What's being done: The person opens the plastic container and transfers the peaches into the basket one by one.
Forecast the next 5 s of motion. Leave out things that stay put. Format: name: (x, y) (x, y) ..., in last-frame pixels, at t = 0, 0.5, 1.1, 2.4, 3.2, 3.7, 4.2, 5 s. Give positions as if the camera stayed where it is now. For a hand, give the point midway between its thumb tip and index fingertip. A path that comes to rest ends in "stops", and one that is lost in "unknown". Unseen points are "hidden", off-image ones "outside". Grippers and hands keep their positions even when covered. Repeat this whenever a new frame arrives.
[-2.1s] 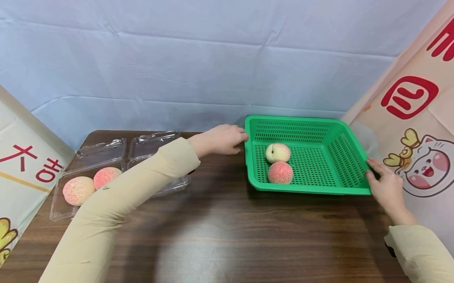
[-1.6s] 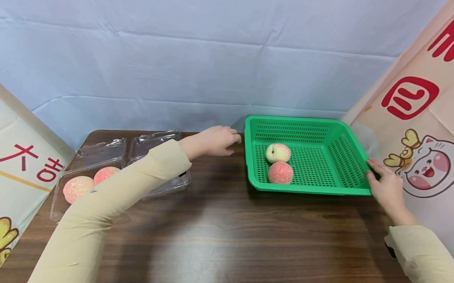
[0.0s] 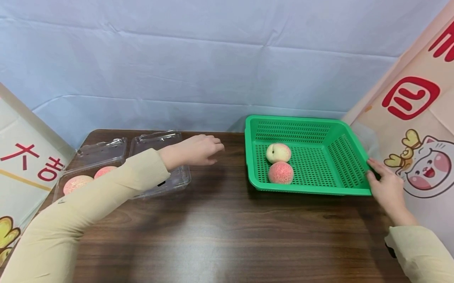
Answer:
left hand: (225, 156) (220, 159) (211, 160) (194, 157) (184, 157) (177, 157) (171, 158) (160, 158)

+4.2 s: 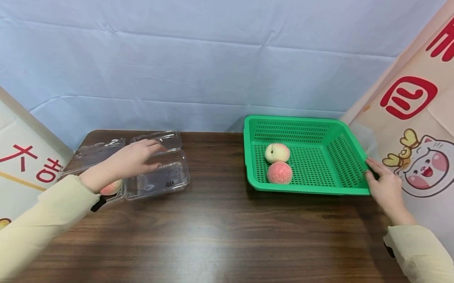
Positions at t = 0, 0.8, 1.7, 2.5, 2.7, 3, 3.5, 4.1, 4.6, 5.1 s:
left hand: (170, 158) (159, 158) (144, 162) (136, 167) (135, 168) (132, 169) (126, 171) (123, 179) (124, 182) (125, 183)

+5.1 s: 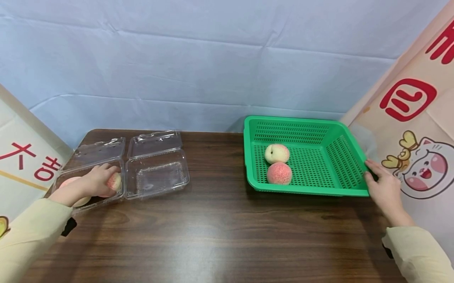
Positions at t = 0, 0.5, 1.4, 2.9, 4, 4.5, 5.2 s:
pink and yellow peach: (109, 182) (108, 179) (111, 173) (127, 168) (142, 166) (147, 166) (156, 165)
left hand: (124, 182) (123, 181) (124, 175) (139, 169) (154, 168) (159, 168) (168, 166)

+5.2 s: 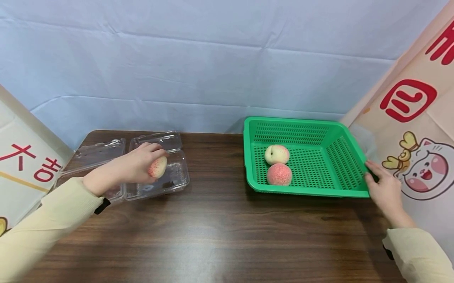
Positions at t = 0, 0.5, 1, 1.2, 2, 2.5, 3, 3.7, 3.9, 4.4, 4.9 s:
pink and yellow peach: (156, 166) (164, 165) (174, 163) (177, 162) (191, 157) (200, 155) (211, 153) (224, 150) (228, 149) (238, 150) (249, 151)
left hand: (168, 167) (175, 166) (185, 165) (188, 164) (201, 159) (211, 157) (222, 155) (234, 151) (239, 150) (249, 151) (259, 151)

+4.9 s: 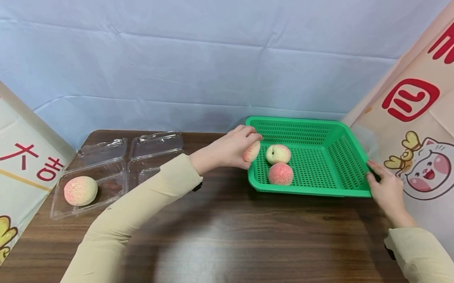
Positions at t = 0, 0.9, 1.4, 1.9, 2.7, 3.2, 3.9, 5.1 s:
pink and yellow peach: (250, 150) (265, 154) (271, 158) (271, 167) (269, 174) stops
left hand: (260, 151) (276, 155) (281, 160) (282, 168) (277, 165) (272, 158) (251, 149) (222, 146)

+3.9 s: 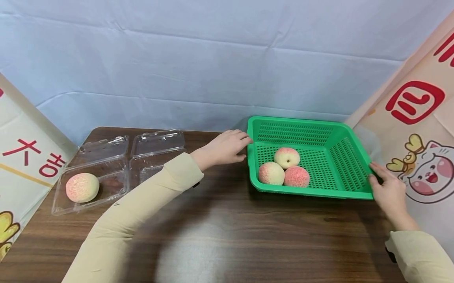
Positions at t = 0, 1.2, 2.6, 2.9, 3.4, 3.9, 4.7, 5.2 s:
left hand: (253, 149) (224, 145) (182, 141) (172, 140) (159, 141) (143, 144) (115, 154) (107, 161)

